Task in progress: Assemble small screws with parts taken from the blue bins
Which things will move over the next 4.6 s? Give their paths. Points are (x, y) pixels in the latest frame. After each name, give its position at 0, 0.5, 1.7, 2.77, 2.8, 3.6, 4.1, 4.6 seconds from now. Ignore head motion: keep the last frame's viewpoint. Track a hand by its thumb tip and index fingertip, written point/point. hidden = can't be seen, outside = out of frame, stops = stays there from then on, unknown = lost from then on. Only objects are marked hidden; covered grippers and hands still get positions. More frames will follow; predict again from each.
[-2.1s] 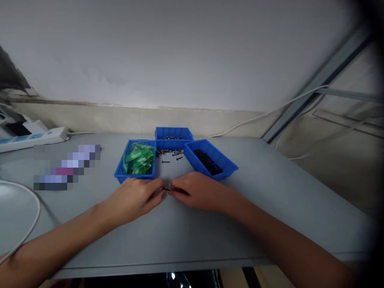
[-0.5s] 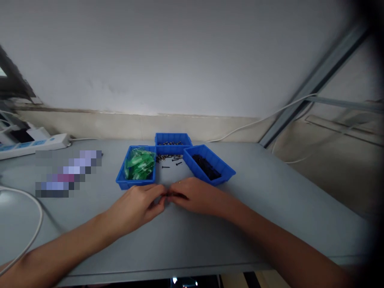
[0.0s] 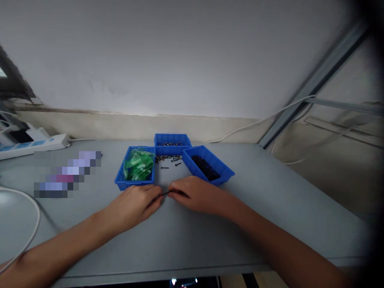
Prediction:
small black screw: (166, 194) (167, 198) (170, 202) (171, 203) (171, 203) (164, 198) (169, 197) (166, 192)
left hand: (162, 198)/(159, 203) (163, 201)/(158, 205) (164, 204)/(161, 208) (166, 207)/(163, 211) (166, 209)/(165, 212) (162, 201)/(159, 204) (163, 199)/(163, 201) (161, 197)/(157, 201)
right hand: (171, 196)/(173, 199) (167, 202)/(171, 204) (171, 206)/(173, 206) (173, 207)/(175, 206) (173, 207)/(174, 206) (168, 202)/(167, 199) (172, 200)/(173, 202) (173, 195)/(175, 199)

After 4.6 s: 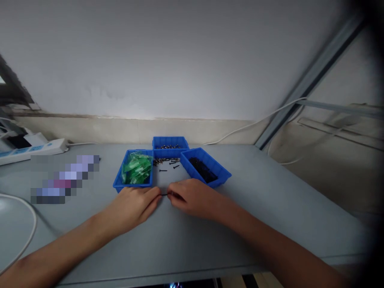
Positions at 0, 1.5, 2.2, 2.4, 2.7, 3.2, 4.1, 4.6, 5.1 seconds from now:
small black screw: (163, 170) (161, 172) (162, 201) (162, 199) (163, 195) (162, 199) stops
left hand: (160, 200)/(156, 204) (160, 211)/(155, 215) (160, 205)/(159, 204) (159, 204)/(158, 204) (160, 202)/(160, 201) (160, 203)/(156, 205) (159, 204)/(155, 206) (158, 202)/(155, 202) (162, 202)/(161, 202)
right hand: (171, 197)/(173, 202) (161, 179)/(158, 178) (167, 204)/(165, 203) (167, 202)/(165, 200) (168, 197)/(169, 196) (165, 199)/(166, 199) (171, 222)/(182, 214) (166, 199)/(169, 200) (166, 201)/(168, 204)

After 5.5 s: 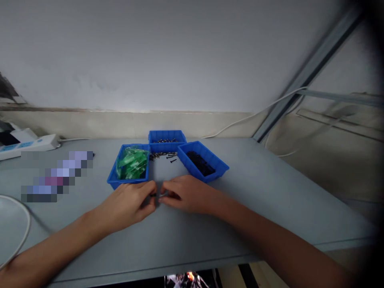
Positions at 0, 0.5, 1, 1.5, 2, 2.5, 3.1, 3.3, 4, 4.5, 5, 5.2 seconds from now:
small black screw: (154, 195) (157, 194) (162, 195) (159, 193) (158, 191) (162, 195) (155, 197) (156, 196) (160, 193) (162, 193) (160, 193) (160, 198)
left hand: (152, 200)/(151, 200) (156, 198)/(152, 201) (158, 200)/(153, 205) (156, 198)/(151, 203) (155, 195)/(150, 199) (159, 200)/(159, 200) (153, 201)/(153, 203) (158, 201)/(154, 203) (157, 198)/(152, 201) (158, 201)/(163, 201) (156, 198)/(155, 200) (156, 201)/(153, 205)
right hand: (161, 201)/(167, 197) (163, 197)/(167, 196) (164, 200)/(166, 198) (163, 197)/(166, 196) (164, 194)/(163, 193) (163, 197)/(165, 199) (160, 202)/(166, 202) (160, 199)/(168, 200) (167, 195)/(167, 196) (166, 196)/(166, 199) (168, 197)/(171, 198) (166, 201)/(171, 203)

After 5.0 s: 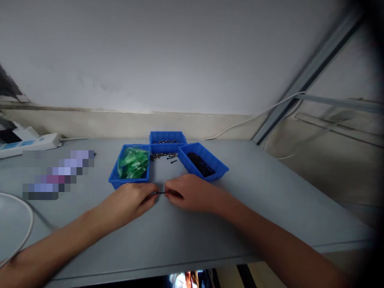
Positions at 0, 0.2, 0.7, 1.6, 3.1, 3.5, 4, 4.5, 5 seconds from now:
left hand: (157, 197)/(156, 199) (157, 200)/(153, 204) (158, 197)/(158, 196) (158, 201)/(154, 204) (159, 200)/(154, 202) (155, 197)/(152, 199) (156, 191)/(154, 194) (154, 192)/(161, 188) (156, 194)/(158, 192)
right hand: (169, 196)/(172, 198) (167, 200)/(172, 202) (166, 197)/(169, 199) (168, 199)/(173, 203) (167, 195)/(173, 199) (166, 193)/(165, 190) (164, 202)/(165, 199) (166, 209)/(156, 197) (170, 202)/(160, 198)

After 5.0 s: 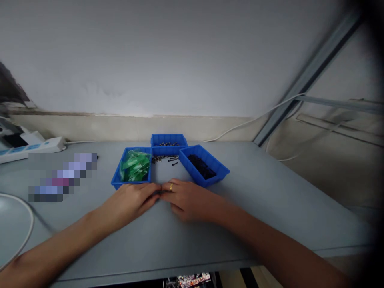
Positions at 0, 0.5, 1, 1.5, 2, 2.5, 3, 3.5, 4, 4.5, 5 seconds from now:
small black screw: (175, 164) (175, 164) (175, 164) (175, 164) (175, 164) (175, 164) (170, 164) (164, 189) (161, 194) stops
left hand: (157, 197)/(160, 195) (159, 198)/(156, 203) (161, 198)/(160, 200) (160, 198)/(160, 198) (158, 198)/(155, 199) (157, 202)/(152, 205) (157, 211)/(157, 217) (158, 230)/(155, 227) (159, 202)/(158, 200) (156, 197)/(154, 201) (157, 198)/(153, 202)
right hand: (171, 205)/(161, 201) (171, 201)/(167, 201) (168, 193)/(167, 194) (162, 198)/(165, 198) (171, 187)/(171, 189) (189, 152)/(189, 154) (170, 171)/(169, 172) (165, 189)/(161, 190) (162, 194)/(160, 195) (164, 194)/(161, 195) (165, 199)/(167, 201)

